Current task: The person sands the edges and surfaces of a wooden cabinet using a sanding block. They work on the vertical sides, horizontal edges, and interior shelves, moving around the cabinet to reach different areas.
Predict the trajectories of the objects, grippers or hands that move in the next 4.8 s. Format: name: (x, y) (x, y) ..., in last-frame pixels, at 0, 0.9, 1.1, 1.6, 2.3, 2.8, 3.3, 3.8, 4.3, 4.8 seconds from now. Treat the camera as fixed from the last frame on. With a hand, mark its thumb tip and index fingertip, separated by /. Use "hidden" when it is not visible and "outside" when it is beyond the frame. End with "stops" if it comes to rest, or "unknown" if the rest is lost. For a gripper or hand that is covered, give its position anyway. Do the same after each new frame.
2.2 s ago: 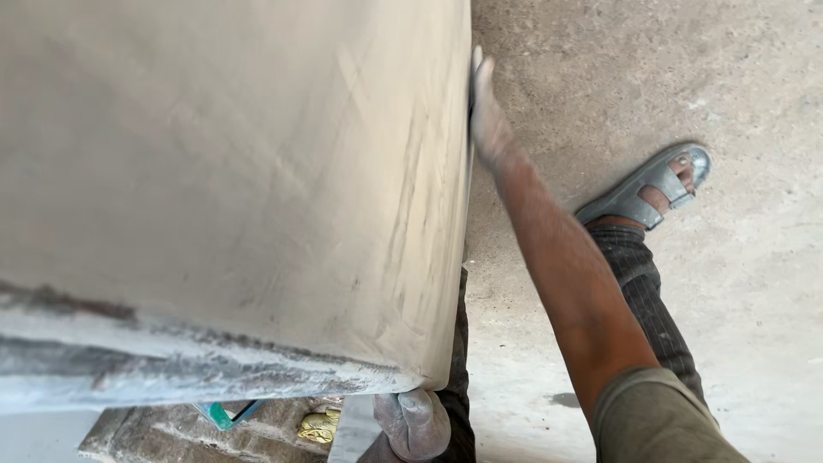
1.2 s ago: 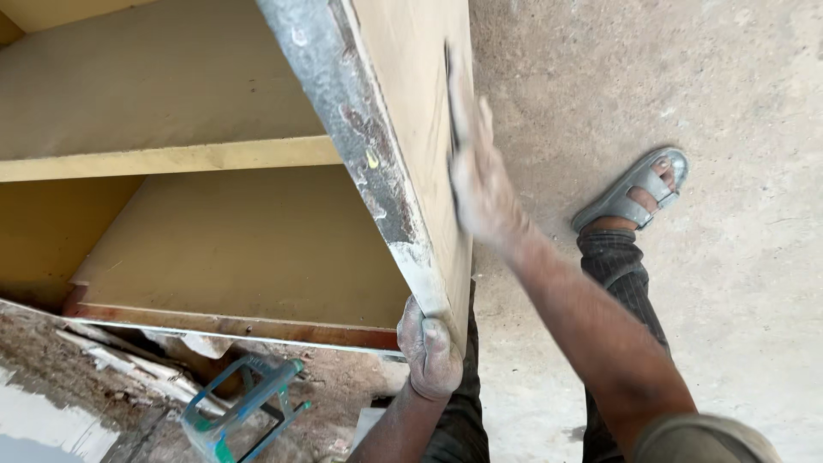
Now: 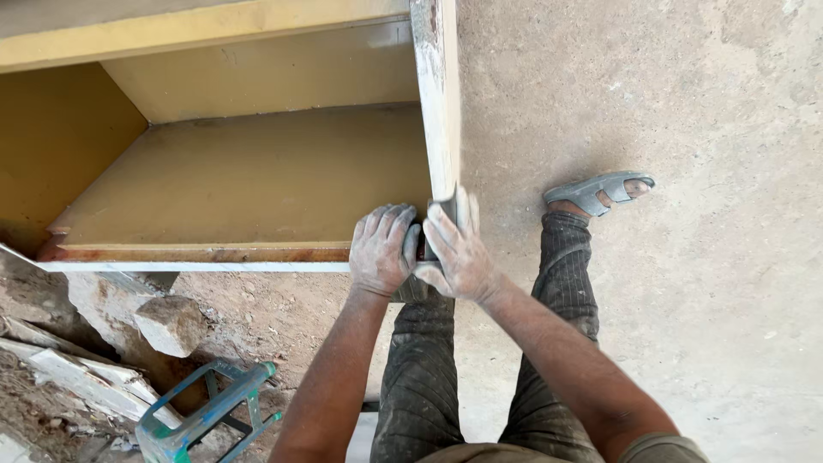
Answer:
dark gray sanding block: (444, 216) (461, 181) outside outside (467, 112) outside outside (424, 139) (390, 122) (391, 223)
left hand: (409, 224)/(403, 208) (421, 229)/(415, 217) (429, 222)/(420, 213) (401, 194)/(390, 187) (403, 238)/(374, 230) (422, 209)/(402, 199) (437, 175)/(404, 161) (518, 210)/(504, 228) (523, 115)/(510, 140) (567, 159)/(557, 174)
right hand: (413, 253)/(417, 191) (423, 200)/(434, 154) (464, 95)/(433, 31) (475, 52)/(429, 31) (493, 132)/(449, 133) outside (531, 13)/(482, 1) (453, 124)/(448, 166) (432, 112)/(417, 148) (384, 209)/(381, 234)

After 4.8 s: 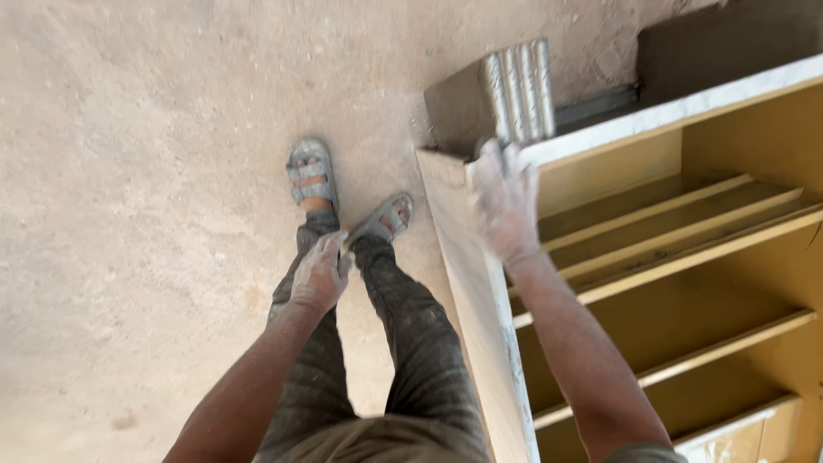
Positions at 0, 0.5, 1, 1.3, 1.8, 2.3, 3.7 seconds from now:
dark gray sanding block: (492, 157) (620, 130) (521, 150) (698, 100) (553, 135) (540, 159) (480, 174)
left hand: (362, 248)/(354, 222) (516, 61)/(506, 27) (534, 66)/(509, 34) (542, 61)/(521, 30) (535, 61)/(515, 35) (543, 60)/(515, 37) (506, 56)/(476, 32)
right hand: (499, 180)/(503, 143) (568, 154)/(582, 117) (538, 166)/(556, 124) (633, 133)/(653, 99) (553, 156)/(574, 116) (530, 130)/(560, 125) (476, 149)/(502, 158)

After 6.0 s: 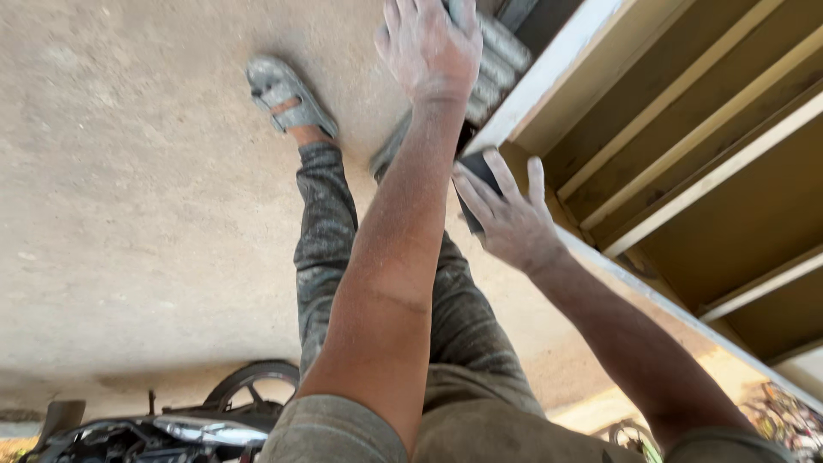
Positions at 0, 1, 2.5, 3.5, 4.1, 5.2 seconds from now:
dark gray sanding block: (480, 184) (592, 11) outside outside outside outside
right hand: (475, 214)/(469, 178) (529, 100)/(542, 34) outside outside outside outside

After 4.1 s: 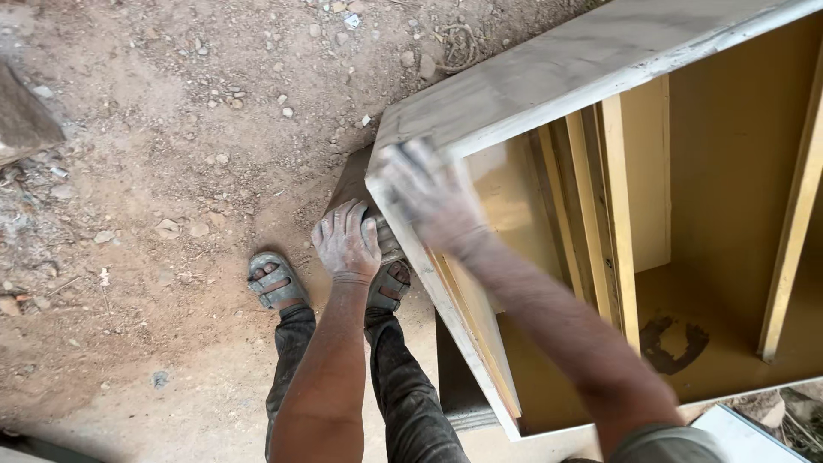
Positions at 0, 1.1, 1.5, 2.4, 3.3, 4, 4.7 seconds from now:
dark gray sanding block: (404, 170) (655, 83) (673, 45) (691, 67) (430, 258) (397, 221) (458, 351)
left hand: (372, 210)/(363, 193) (374, 202)/(363, 187) (379, 203)/(366, 185) (377, 209)/(364, 193) (366, 213)/(364, 186) (370, 221)/(359, 183) (482, 316)/(494, 296)
right hand: (406, 198)/(387, 169) (692, 59)/(704, 59) (677, 28)/(682, 17) (612, 83)/(617, 52) (407, 283)/(404, 251) (383, 257)/(393, 224) (427, 363)/(448, 341)

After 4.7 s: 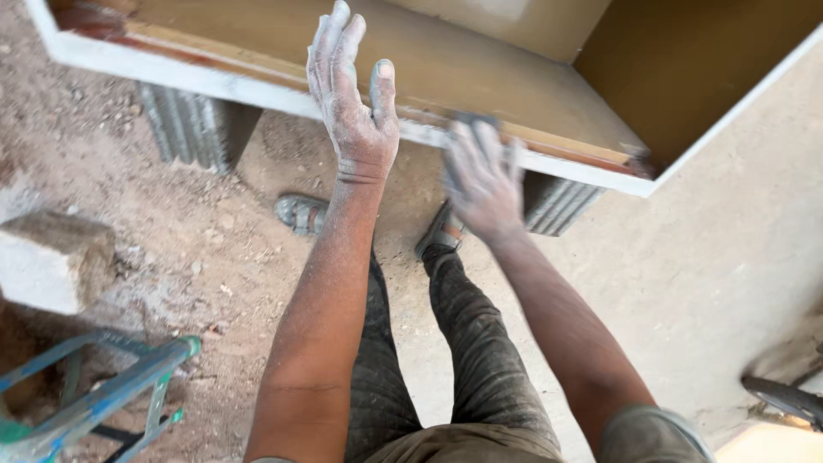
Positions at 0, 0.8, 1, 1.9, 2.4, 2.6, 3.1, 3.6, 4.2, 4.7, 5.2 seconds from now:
dark gray sanding block: (476, 139) (502, 172) (592, 221) (599, 199) (455, 172) (612, 199) (654, 207) (723, 49) (734, 18) outside outside
left hand: (387, 69)/(358, 26) (403, 65)/(392, 49) (423, 64)/(416, 44) (577, 132)/(571, 110) (318, 215)/(317, 189) (293, 208)/(290, 179) (605, 153)/(606, 123) (592, 155)/(587, 137) (591, 150)/(583, 138) (596, 151)/(589, 140) (585, 156)/(576, 145)
right hand: (450, 181)/(449, 138) (499, 212)/(517, 167) (576, 230)/(596, 192) (595, 222)/(601, 169) (453, 213)/(447, 149) (567, 212)/(579, 168) (640, 221)/(643, 169) (698, 48)/(756, 22) (687, 66)/(740, 36) (725, 19)/(745, 4) outside

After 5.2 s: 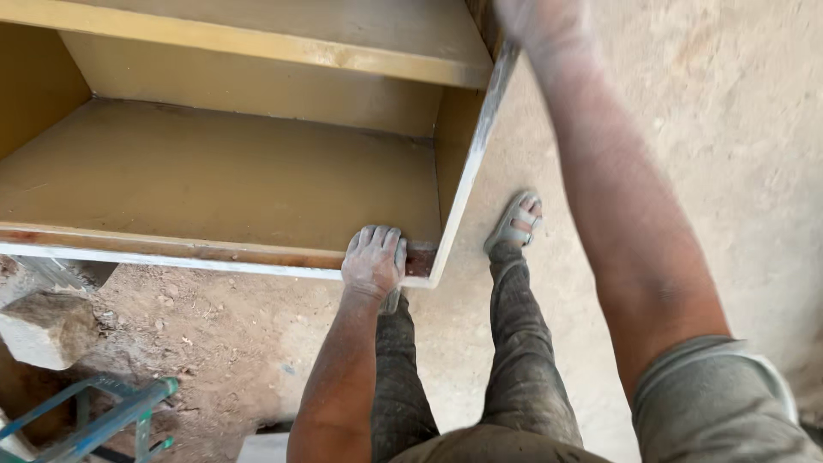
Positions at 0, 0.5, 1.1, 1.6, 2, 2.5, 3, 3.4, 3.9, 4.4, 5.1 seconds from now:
dark gray sanding block: (525, 7) outside outside outside outside hidden hidden hidden hidden hidden hidden
left hand: (403, 243)/(396, 232) (401, 237)/(393, 225) (416, 197)/(412, 187) (455, 64)/(465, 56) (451, 12)/(459, 20) (452, 13)/(461, 23) outside outside outside outside unknown
right hand: (473, 10)/outside outside outside outside outside unknown

